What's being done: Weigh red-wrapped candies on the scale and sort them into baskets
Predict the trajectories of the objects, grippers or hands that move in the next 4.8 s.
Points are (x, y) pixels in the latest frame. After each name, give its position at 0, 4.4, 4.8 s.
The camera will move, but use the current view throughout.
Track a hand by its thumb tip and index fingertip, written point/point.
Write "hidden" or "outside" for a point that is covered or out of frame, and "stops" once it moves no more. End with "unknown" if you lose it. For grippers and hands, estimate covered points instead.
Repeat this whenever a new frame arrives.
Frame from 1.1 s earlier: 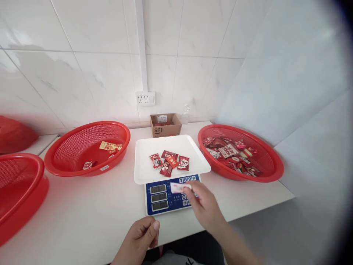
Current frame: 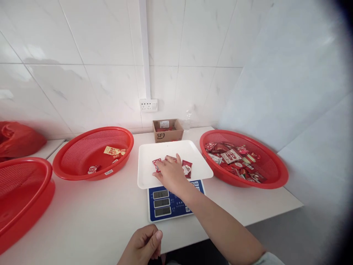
red candy with long white label: hidden (220, 169) (164, 213)
orange-red candy with gold lettering: hidden (211, 158) (191, 181)
left hand: (163, 228)/(157, 252) (169, 217)/(171, 220) (164, 206)/(165, 203)
right hand: (154, 172)/(155, 165) (214, 163)/(213, 154) (165, 227)/(161, 203)

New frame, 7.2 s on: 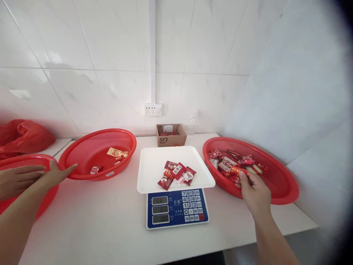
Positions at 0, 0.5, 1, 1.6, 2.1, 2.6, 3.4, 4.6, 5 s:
red mesh basket with a few snacks: (98, 155) (78, 193) (58, 198) outside stops
red mesh basket: (26, 180) (22, 169) (78, 152) (94, 153) (100, 153) stops
dark red candy with round white label: (189, 175) (189, 175) (189, 175) (189, 175) (189, 175) (189, 175) (188, 175) (131, 143) (123, 156)
dark red patterned candy: (165, 183) (165, 183) (165, 183) (165, 183) (164, 183) (137, 177) (91, 167) hidden hidden

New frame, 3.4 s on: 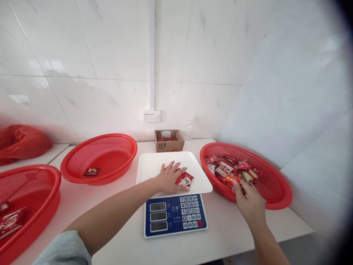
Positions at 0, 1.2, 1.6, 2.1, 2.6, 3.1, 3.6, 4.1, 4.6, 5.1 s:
dark red candy with round white label: (186, 180) (130, 148) (122, 162) stops
orange-red candy with gold lettering: (232, 179) (232, 179) (232, 180) (231, 179) (198, 173) (159, 177) stops
left hand: (190, 190)/(187, 169) (131, 143)/(127, 147) (116, 145)/(110, 144) (170, 192)/(183, 193) (131, 164)/(141, 161) (119, 191)/(119, 188) (135, 198)/(135, 199) (136, 200)/(136, 201) stops
right hand: (234, 182)/(232, 181) (234, 182)/(232, 182) (233, 181)/(232, 184) (233, 181)/(232, 183) (202, 173)/(199, 175) (172, 172)/(169, 165) (219, 178)/(215, 177) (218, 176)/(217, 175) (212, 171)/(210, 171) (208, 151)/(207, 150)

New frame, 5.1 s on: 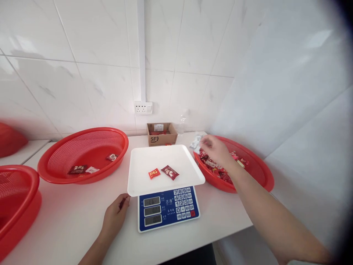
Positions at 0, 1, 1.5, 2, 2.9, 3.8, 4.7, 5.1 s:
silver and yellow snack packet: (196, 144) (161, 175) stops
red candy with cream-gold label: hidden hidden hidden (164, 167) (142, 167) stops
red candy with round emblem: hidden hidden hidden (189, 171) (174, 165) stops
small red candy with yellow label: hidden hidden hidden (181, 166) hidden hidden (160, 161) (160, 161)
small dark red candy: hidden hidden hidden (179, 156) (173, 149) hidden (259, 184) (242, 161)

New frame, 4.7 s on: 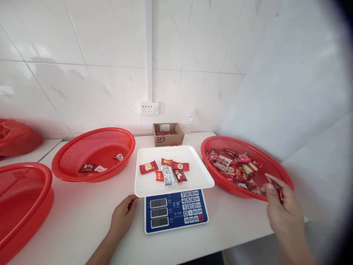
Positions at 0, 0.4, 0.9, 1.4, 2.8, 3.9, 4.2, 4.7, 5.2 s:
red basket full of candies: (247, 167) (247, 167) (252, 171) (260, 178) stops
orange-red candy with gold lettering: (159, 176) (159, 176) (159, 176) (159, 176) (176, 195) (174, 207) (175, 208) (170, 205) (159, 187)
small dark red candy: (277, 191) (256, 165) hidden hidden hidden hidden hidden hidden hidden
left hand: (137, 200)/(139, 200) (137, 200)/(139, 199) (138, 199)/(139, 199) (137, 199)/(139, 199) (163, 196)/(174, 193) (171, 205)/(164, 224) (171, 204)/(167, 224) (165, 196)/(160, 219) (156, 187)/(154, 200)
right hand: (265, 182)/(263, 173) (237, 178)/(254, 165) (228, 181)/(227, 178) (222, 177)/(223, 173) (214, 184)/(209, 185) (176, 202)/(179, 223) (178, 201)/(178, 224) (174, 198)/(175, 224) (182, 185)/(179, 185)

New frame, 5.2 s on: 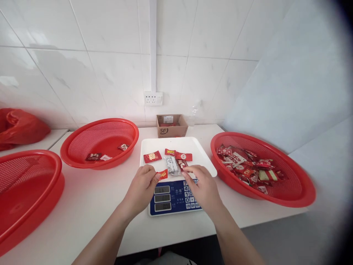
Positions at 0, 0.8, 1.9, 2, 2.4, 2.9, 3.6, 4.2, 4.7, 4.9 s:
maroon candy with white characters: (183, 164) (182, 173) (181, 185) (192, 173) (185, 167) (186, 166) stops
silver and yellow snack packet: (172, 165) (172, 165) (172, 165) (172, 165) (175, 168) (180, 166) (178, 178) (183, 174) (182, 175) (183, 179)
left hand: (160, 174)/(158, 186) (176, 182)/(176, 171) (174, 183)/(174, 190) (165, 175)/(169, 175) (167, 171)/(180, 169) (176, 158)/(180, 159) (173, 165)/(175, 165) (173, 169)/(172, 179) (171, 169)/(172, 181) (171, 170)/(171, 182)
right hand: (185, 173)/(182, 173) (192, 170)/(191, 174) (184, 179)/(181, 183) (189, 171)/(185, 168) (187, 172)/(184, 161) (185, 175)/(181, 165) (181, 179)/(174, 185) (191, 169)/(185, 168) (190, 173)/(183, 174) (195, 171)/(185, 178)

